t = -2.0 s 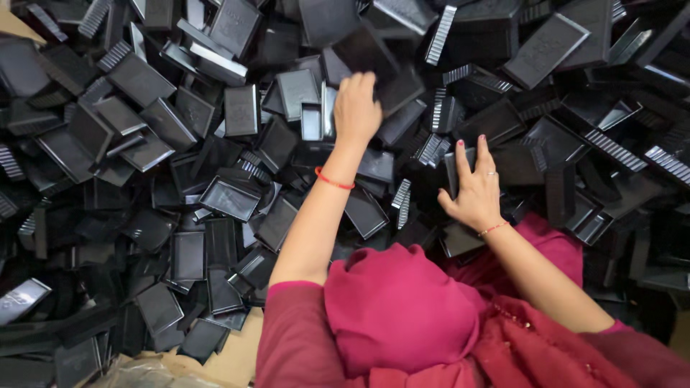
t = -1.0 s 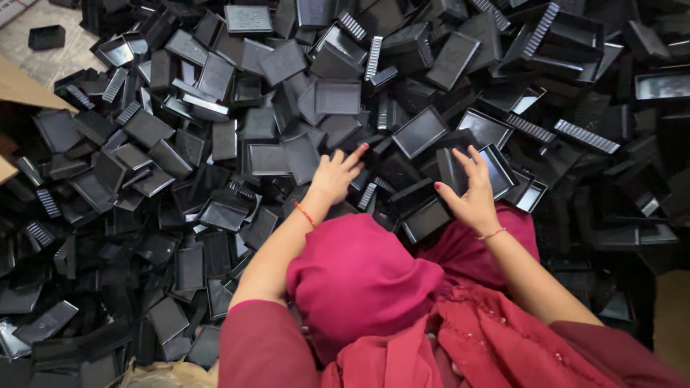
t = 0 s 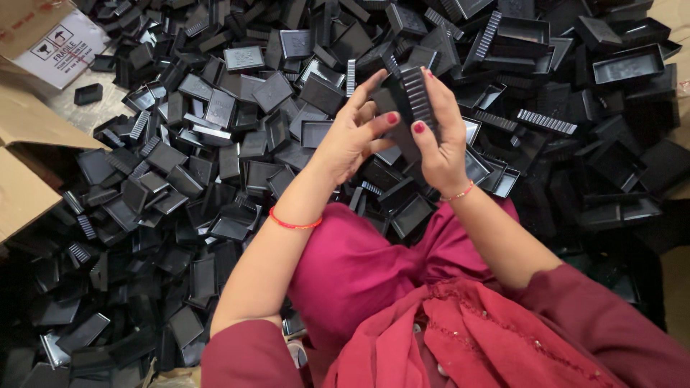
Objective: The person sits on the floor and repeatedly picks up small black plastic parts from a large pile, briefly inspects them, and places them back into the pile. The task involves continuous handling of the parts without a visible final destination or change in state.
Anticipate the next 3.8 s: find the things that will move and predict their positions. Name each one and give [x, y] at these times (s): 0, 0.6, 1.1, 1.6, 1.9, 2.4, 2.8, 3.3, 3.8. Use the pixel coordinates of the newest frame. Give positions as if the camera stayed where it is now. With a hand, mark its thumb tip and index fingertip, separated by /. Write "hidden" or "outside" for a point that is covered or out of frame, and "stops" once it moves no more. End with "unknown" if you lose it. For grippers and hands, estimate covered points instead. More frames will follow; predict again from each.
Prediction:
black ribbed plastic case half: [418, 102] [390, 116] [466, 89] hidden hidden hidden hidden hidden hidden
black plastic tray: [392, 121] [376, 122] hidden hidden hidden hidden hidden hidden hidden
black ribbed plastic case half: [316, 134] [316, 134] [316, 134] [316, 134] [316, 134] [312, 131] [358, 141] [350, 116] [358, 125]
black plastic tray: hidden hidden hidden hidden [282, 189] [282, 189] [287, 183] [324, 114] [340, 134]
left hand: [391, 115]/[381, 69] [373, 103]/[359, 83] [366, 102]/[376, 96] [258, 118]/[310, 101] [211, 132]/[241, 126] [233, 207]/[238, 208] [292, 190]/[266, 178] [337, 132]/[328, 102] [353, 145]/[330, 96]
right hand: [417, 122]/[426, 74] [393, 148]/[402, 97] [503, 105]/[515, 107] [569, 54]/[569, 54] [381, 167]/[378, 154] [336, 149]/[332, 136] [377, 163]/[378, 162] [374, 132]/[373, 90] [374, 145]/[372, 105]

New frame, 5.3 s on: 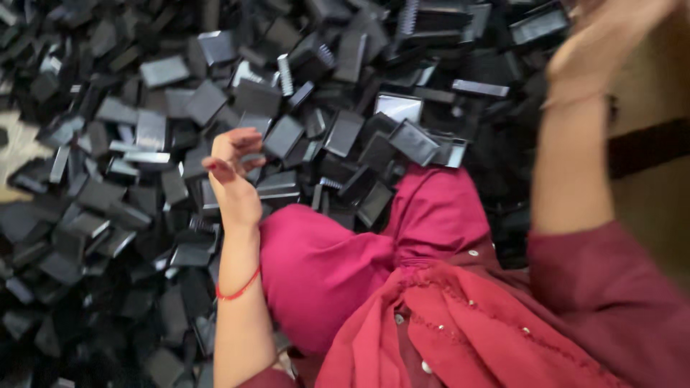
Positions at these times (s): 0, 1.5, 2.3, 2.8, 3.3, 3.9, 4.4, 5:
black ribbed plastic case half: hidden [320, 111] [335, 163] [333, 164] [349, 123] [383, 76] [361, 110] [372, 131]
black plastic tray: hidden hidden [118, 164] [237, 131] [293, 114] [347, 102] [346, 120] hidden
left hand: [203, 167]/[250, 135] [170, 218]/[165, 218] [154, 140]/[106, 154] [230, 136]/[222, 127] [281, 116]/[272, 92] [356, 118]/[321, 45] [355, 124]/[327, 67] [348, 107]/[333, 101]
right hand: outside [327, 132]/[322, 95] [343, 165]/[337, 153] [344, 163]/[337, 153] [354, 125]/[344, 110] [404, 98]/[394, 52] [365, 141]/[364, 89] [391, 144]/[385, 112]

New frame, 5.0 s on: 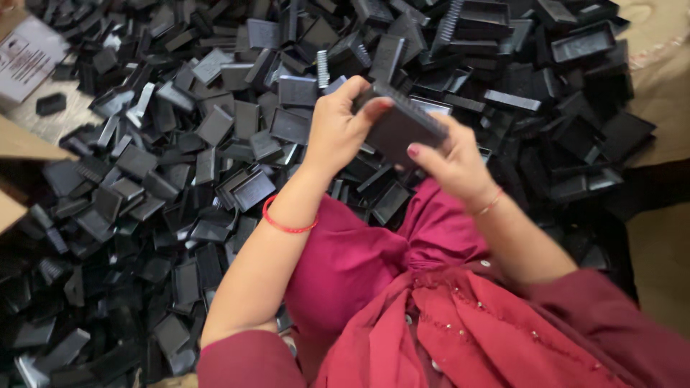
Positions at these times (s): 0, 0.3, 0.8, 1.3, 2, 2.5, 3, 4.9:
black ribbed plastic case half: hidden hidden hidden [361, 113] [280, 107] [286, 115] [332, 104] hidden
black plastic tray: hidden hidden hidden hidden hidden [320, 112] [356, 96] hidden
left hand: [384, 100]/[369, 94] [336, 93]/[356, 95] [233, 90]/[288, 91] [225, 106]/[260, 111] [260, 90]/[278, 92] [273, 99]/[265, 89] [327, 94]/[309, 71] [277, 86]/[326, 101]

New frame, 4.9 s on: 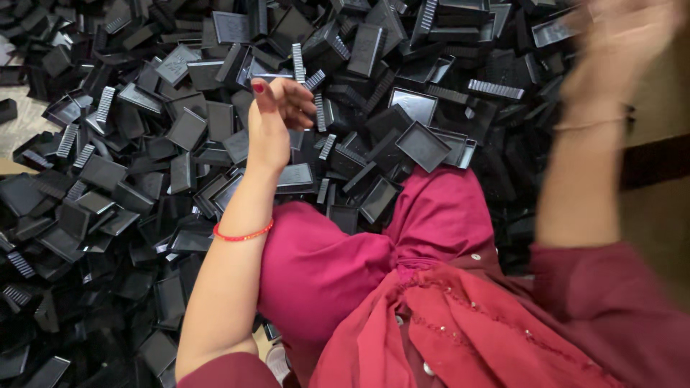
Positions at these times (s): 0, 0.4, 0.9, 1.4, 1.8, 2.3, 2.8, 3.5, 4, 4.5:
black ribbed plastic case half: hidden hidden [388, 87] [283, 89] [321, 100] [350, 166] [340, 132] [337, 109] [350, 127] hidden
black plastic tray: hidden hidden hidden hidden hidden [192, 123] [252, 115] [326, 121] hidden hidden
left hand: [252, 87]/[306, 99] [210, 97]/[276, 111] [304, 102]/[301, 84] [264, 91]/[248, 63] [319, 166]/[315, 118] [205, 140]/[178, 114] [237, 106]/[222, 91] [331, 109]/[316, 81] [315, 97]/[311, 95] [229, 119]/[271, 105]
right hand: [549, 6]/outside [384, 152]/[382, 114] [379, 92]/[389, 52] [300, 110]/[291, 65] [312, 131]/[320, 66] [360, 176]/[351, 158] [355, 134]/[345, 124] [343, 135]/[336, 84] [357, 134]/[357, 117] outside

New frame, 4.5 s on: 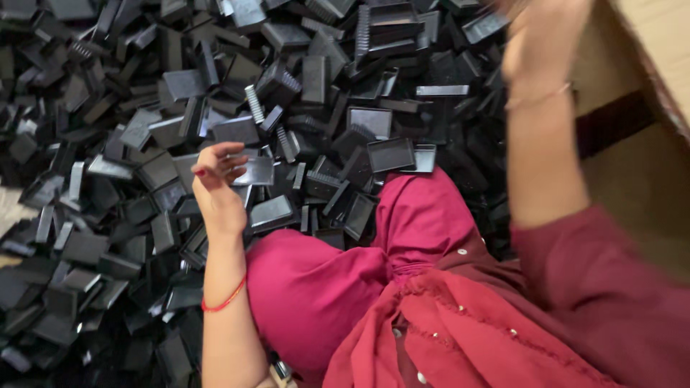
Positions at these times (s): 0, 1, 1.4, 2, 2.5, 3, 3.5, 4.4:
black ribbed plastic case half: hidden [274, 165] [320, 177] [286, 127] [296, 141] [334, 115] hidden hidden
black plastic tray: hidden hidden [198, 165] [273, 141] [287, 153] hidden hidden hidden
left hand: [192, 172]/[235, 147] [204, 201]/[192, 198] [218, 170]/[181, 151] [267, 146]/[252, 113] [284, 148]/[259, 117] [288, 142]/[277, 131] [203, 165]/[238, 151] [146, 220]/[151, 213]
right hand: outside [286, 186]/[279, 144] [332, 186]/[318, 175] [303, 148]/[289, 111] [312, 181]/[295, 128] [359, 123]/[347, 122] [457, 10]/outside [248, 213]/[227, 196]

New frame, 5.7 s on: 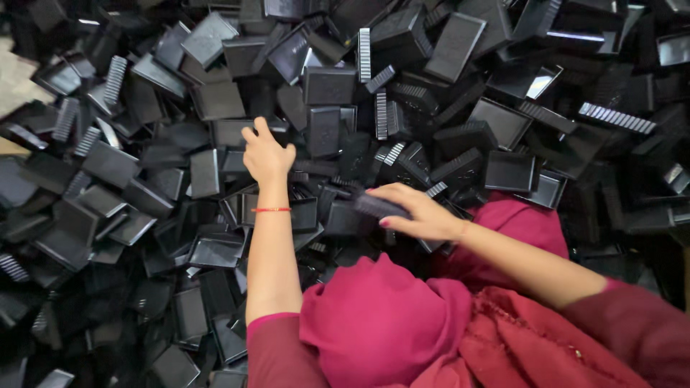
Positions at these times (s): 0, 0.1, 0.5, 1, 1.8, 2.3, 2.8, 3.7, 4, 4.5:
black ribbed plastic case half: [379, 207] [397, 197] [455, 132] [506, 138] [512, 131] [518, 169] hidden hidden hidden hidden
black plastic tray: [274, 131] [273, 133] [319, 102] [459, 138] [482, 136] hidden hidden hidden hidden hidden
black plastic case half: hidden hidden hidden hidden hidden hidden hidden [382, 135] [459, 175] [454, 203]
left hand: [289, 145]/[260, 121] [290, 144]/[261, 123] [339, 110]/[314, 90] [473, 135]/[445, 79] [477, 115]/[449, 72] [454, 95]/[456, 105] [342, 114]/[398, 99] [253, 127]/[269, 127] [239, 141]/[247, 146] [219, 101]/[191, 99]
right hand: [387, 223]/[373, 193] [403, 214]/[391, 184] [461, 167]/[468, 118] [520, 159]/[517, 106] [514, 177]/[555, 119] [576, 185]/[587, 143] outside [404, 147]/[399, 135] [471, 191]/[445, 164] [493, 188]/[435, 194]

